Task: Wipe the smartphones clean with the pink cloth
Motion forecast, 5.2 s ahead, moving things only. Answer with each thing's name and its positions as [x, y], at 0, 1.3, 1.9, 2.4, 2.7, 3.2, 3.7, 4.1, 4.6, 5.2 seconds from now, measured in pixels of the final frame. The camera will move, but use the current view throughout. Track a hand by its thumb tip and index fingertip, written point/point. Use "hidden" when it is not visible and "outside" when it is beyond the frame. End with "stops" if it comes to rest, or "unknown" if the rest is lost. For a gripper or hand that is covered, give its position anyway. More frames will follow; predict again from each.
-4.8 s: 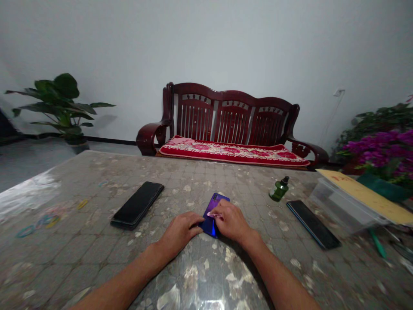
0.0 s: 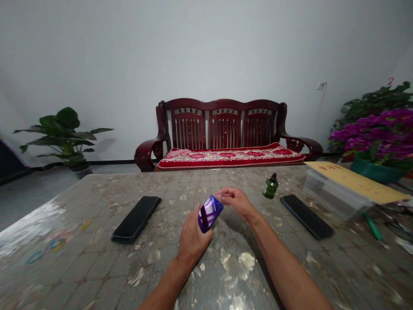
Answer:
purple-backed smartphone: [210, 214] [204, 209] [202, 208] [204, 208] [203, 207] [188, 205] stops
small pink cloth: [221, 196] [221, 194] [219, 194] [218, 193] [216, 193] [216, 196] [208, 208] [207, 208] [210, 207] [202, 213]
left hand: [206, 227]/[201, 205] [204, 220]/[203, 202] [203, 219]/[202, 201] [207, 220]/[203, 202] [207, 219]/[205, 206] [189, 201]/[195, 198] [178, 197]/[188, 192] [178, 196]/[191, 192] [179, 197]/[190, 194] [180, 197]/[193, 195]
right hand: [219, 199]/[217, 196] [217, 197]/[214, 194] [214, 195]/[211, 193] [213, 193]/[210, 192] [213, 193]/[210, 191] [213, 196]/[211, 196] [206, 208]/[203, 207] [209, 210]/[202, 208] [212, 210]/[205, 207] [207, 214]/[200, 212]

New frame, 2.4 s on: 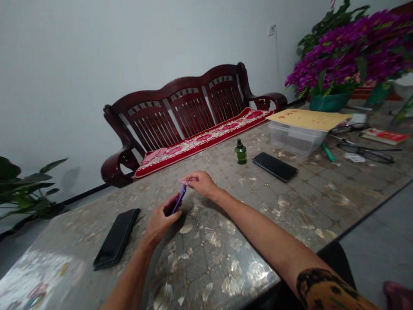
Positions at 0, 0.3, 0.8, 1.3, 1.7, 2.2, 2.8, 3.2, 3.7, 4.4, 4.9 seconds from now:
purple-backed smartphone: [179, 200] [176, 200] [160, 205] [161, 204] [162, 203] [162, 203] [163, 203] [163, 204] [161, 204] [181, 210] [193, 211]
small pink cloth: [187, 181] [184, 182] [184, 185] [176, 200] [173, 201] [178, 198] [171, 207] [171, 207] [173, 205] [193, 184] [200, 182]
left hand: [183, 210]/[179, 194] [182, 209]/[180, 198] [158, 201]/[166, 195] [148, 202]/[157, 192] [148, 200]/[160, 191] [149, 201]/[158, 194] [150, 201]/[162, 193] [149, 200]/[163, 193] [148, 199]/[162, 193] [169, 202]/[190, 199] [180, 197]/[203, 204]
right hand: [181, 183]/[179, 183] [181, 184]/[178, 182] [180, 186]/[180, 187] [174, 201]/[170, 201] [177, 202]/[167, 204] [182, 200]/[172, 201] [178, 206]/[167, 208] [177, 206]/[166, 209] [180, 206]/[169, 210] [190, 182]/[193, 180] [197, 182]/[200, 180]

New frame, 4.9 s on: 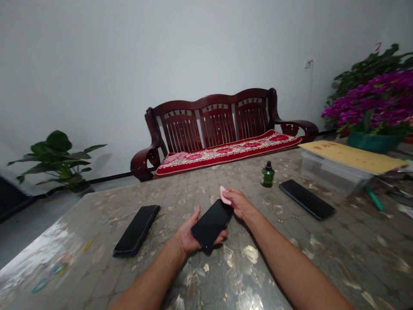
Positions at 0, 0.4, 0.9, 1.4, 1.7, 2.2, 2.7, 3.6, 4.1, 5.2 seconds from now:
purple-backed smartphone: [212, 224] [208, 218] [207, 217] [207, 215] [208, 215] [209, 215] [207, 217] stops
small pink cloth: [225, 195] [224, 196] [222, 198] [220, 198] [221, 198] [223, 197] [221, 201] [216, 203] [214, 202] [201, 213]
left hand: [203, 205]/[223, 219] [193, 207]/[194, 204] [193, 209]/[194, 204] [196, 207]/[199, 202] [200, 207]/[203, 203] [205, 223]/[197, 205] [198, 235]/[193, 211] stops
right hand: [222, 194]/[224, 193] [223, 194]/[223, 193] [220, 194]/[220, 196] [218, 196]/[218, 199] [218, 197]/[218, 199] [220, 195]/[222, 197] [222, 199]/[222, 204] [217, 202]/[216, 206] [215, 203]/[215, 206] [204, 211]/[203, 214]

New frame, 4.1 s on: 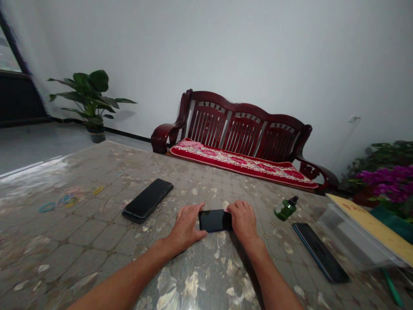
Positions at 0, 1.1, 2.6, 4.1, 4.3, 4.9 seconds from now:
small pink cloth: [226, 208] [212, 213] [210, 215] [211, 221] [219, 216] [217, 219]
right hand: [228, 210]/[226, 212] [217, 212]/[213, 214] [217, 215]/[209, 216] [220, 223]/[210, 223] [225, 220]/[216, 220] [225, 222]/[216, 222]

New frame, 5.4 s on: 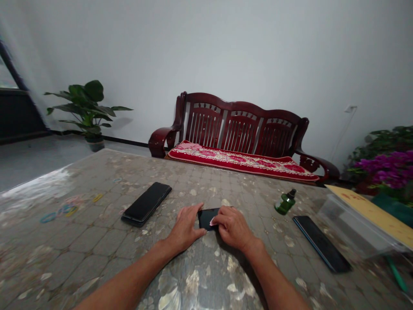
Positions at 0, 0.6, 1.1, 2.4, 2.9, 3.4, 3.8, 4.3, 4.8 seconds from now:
small pink cloth: [213, 222] [213, 224] [217, 226] [236, 209] [228, 209] [216, 209] [206, 212] [203, 219] [216, 211]
right hand: [223, 225]/[213, 225] [223, 227]/[213, 228] [225, 226]/[216, 229] [239, 209]/[237, 212] [230, 211]/[227, 213] [221, 212]/[215, 213] [212, 214]/[206, 216] [211, 222]/[203, 223] [221, 212]/[215, 214]

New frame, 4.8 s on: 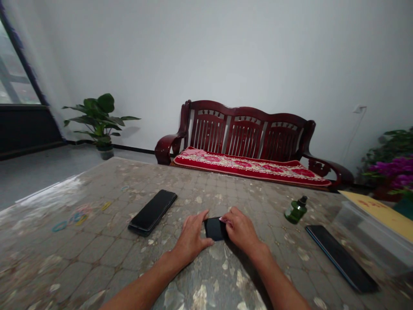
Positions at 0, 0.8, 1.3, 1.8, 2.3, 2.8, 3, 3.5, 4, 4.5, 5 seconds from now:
purple-backed smartphone: [224, 228] [223, 227] [222, 228] [223, 226] [223, 226] [227, 226] [232, 235] [234, 235] [233, 231] stops
small pink cloth: [223, 220] [223, 220] [226, 219] [230, 218] [226, 223] [251, 209] [257, 211] [249, 213] [238, 208] [233, 214] [230, 216]
left hand: [209, 240]/[210, 212] [207, 241]/[210, 213] [207, 240]/[210, 213] [205, 237]/[210, 213] [206, 236]/[211, 212] [215, 244]/[212, 221] [222, 256]/[223, 233] [222, 254]/[232, 247] [226, 254]/[230, 252] [227, 253]/[227, 255] [228, 253]/[228, 255]
right hand: [228, 221]/[221, 223] [229, 224]/[222, 224] [232, 222]/[224, 223] [234, 220]/[227, 221] [233, 225]/[225, 225] [249, 208]/[245, 208] [256, 208]/[252, 205] [248, 210]/[246, 208] [238, 206]/[236, 208] [232, 213]/[231, 215] [229, 215]/[228, 217]

